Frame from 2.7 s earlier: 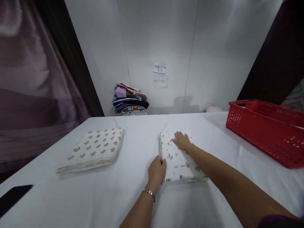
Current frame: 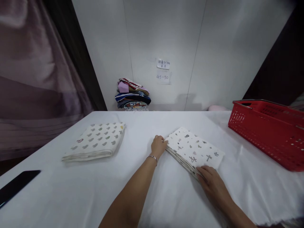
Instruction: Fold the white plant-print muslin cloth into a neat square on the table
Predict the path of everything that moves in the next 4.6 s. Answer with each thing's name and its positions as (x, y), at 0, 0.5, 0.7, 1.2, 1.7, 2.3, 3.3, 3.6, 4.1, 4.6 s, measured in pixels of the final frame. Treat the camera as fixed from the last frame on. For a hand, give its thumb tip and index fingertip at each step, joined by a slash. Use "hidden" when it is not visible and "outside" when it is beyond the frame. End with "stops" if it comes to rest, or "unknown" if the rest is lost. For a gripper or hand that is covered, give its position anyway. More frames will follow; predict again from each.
left hand: (166, 141)/(164, 142) (166, 140)/(165, 142) (165, 141)/(164, 142) (164, 140)/(165, 139) (165, 142)/(164, 142) (166, 142)/(168, 139) (171, 151)/(175, 155) (171, 151)/(175, 154) (175, 154)/(181, 151) (184, 157)/(187, 157)
right hand: (199, 175)/(195, 170) (199, 174)/(195, 171) (199, 174)/(195, 171) (200, 179)/(195, 171) (201, 178)/(194, 171) (200, 182)/(195, 174) (196, 172)/(189, 162) (197, 173)/(190, 168) (196, 175)/(188, 166) (195, 175)/(189, 162)

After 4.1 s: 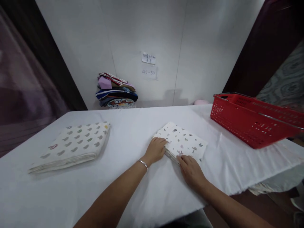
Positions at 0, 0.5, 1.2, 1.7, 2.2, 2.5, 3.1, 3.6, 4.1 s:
white plant-print muslin cloth: (180, 143) (179, 143) (181, 143) (179, 147) (175, 149) (176, 149) (175, 149) (173, 148) (176, 149)
left hand: (164, 148)/(170, 144) (172, 149)/(175, 149) (158, 137)/(159, 134) (153, 143)/(151, 136) (154, 157)/(150, 146) (159, 155)/(158, 148) (156, 155)/(158, 147) (157, 155)/(157, 147) (164, 147)/(160, 141)
right hand: (183, 165)/(176, 157) (182, 165)/(177, 154) (175, 174)/(171, 157) (198, 152)/(200, 144) (188, 144)/(184, 135) (167, 144)/(164, 135) (151, 140)/(150, 134) (172, 135)/(174, 128) (180, 136)/(181, 129)

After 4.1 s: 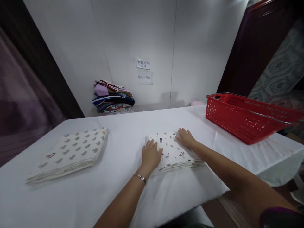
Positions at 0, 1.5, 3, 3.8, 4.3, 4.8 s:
white plant-print muslin cloth: (173, 150) (171, 152) (171, 154) (169, 157) stops
left hand: (161, 148)/(157, 143) (153, 152)/(142, 147) (141, 162)/(141, 161) (144, 164)/(140, 157) stops
right hand: (176, 137)/(177, 131) (192, 152)/(195, 144) (149, 176)/(144, 170) (149, 141)/(147, 143) (148, 140)/(147, 141) (147, 141)/(145, 135)

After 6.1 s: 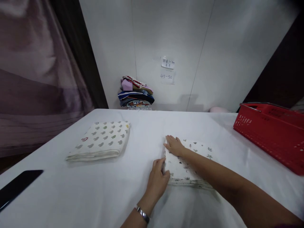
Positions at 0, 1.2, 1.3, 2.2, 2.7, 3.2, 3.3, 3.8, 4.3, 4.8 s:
white plant-print muslin cloth: (190, 161) (193, 155) (193, 156) (193, 158) (191, 157) (192, 156) (193, 156) (197, 158) stops
left hand: (166, 172)/(166, 159) (173, 171)/(167, 157) (175, 171)/(168, 157) (174, 170)/(169, 157) (174, 170)/(169, 157) (174, 171)/(169, 158) (174, 172)/(169, 158) (175, 173)/(168, 159) (176, 172)/(168, 160) (172, 147)/(169, 148)
right hand: (165, 143)/(165, 136) (206, 139)/(208, 132) (204, 140)/(205, 132) (177, 145)/(178, 137) (187, 140)/(188, 133) (196, 141)/(197, 135) (197, 142)/(198, 136) (172, 162)/(170, 150) (179, 171)/(173, 161) (178, 178)/(172, 166)

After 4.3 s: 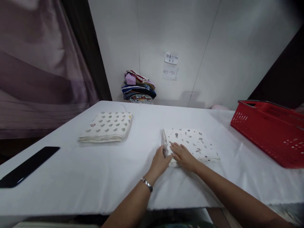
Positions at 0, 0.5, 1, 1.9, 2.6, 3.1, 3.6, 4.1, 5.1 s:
left hand: (170, 155)/(164, 146) (169, 135)/(166, 137) (166, 136)/(164, 137) (181, 146)/(180, 140) (178, 150)/(178, 145) (179, 151)/(178, 145) (179, 151)/(178, 146) (175, 151)/(174, 145) (178, 137)/(173, 130)
right hand: (172, 154)/(169, 147) (171, 160)/(167, 151) (170, 163)/(167, 152) (177, 166)/(172, 160) (215, 150)/(216, 153) (215, 153)/(216, 152) (214, 154)/(218, 157) (216, 156)/(216, 155) unknown

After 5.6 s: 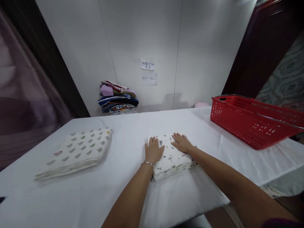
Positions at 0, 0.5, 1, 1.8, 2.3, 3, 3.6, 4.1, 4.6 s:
white plant-print muslin cloth: (171, 153) (173, 154) (174, 154) (178, 146) (178, 143) (172, 149) stops
left hand: (163, 146)/(158, 139) (162, 146)/(158, 139) (162, 146)/(158, 139) (162, 144)/(161, 141) (155, 139)/(153, 137) (149, 147)/(149, 143) (146, 155)/(148, 145) (145, 154)/(148, 145) (144, 152)/(148, 146)
right hand: (172, 143)/(172, 136) (162, 146)/(161, 140) (183, 141)/(184, 134) (190, 135)/(189, 126) (166, 171)/(163, 156) (177, 180)/(164, 173) (177, 178)/(165, 169) (176, 180)/(166, 169) (179, 179)/(166, 170)

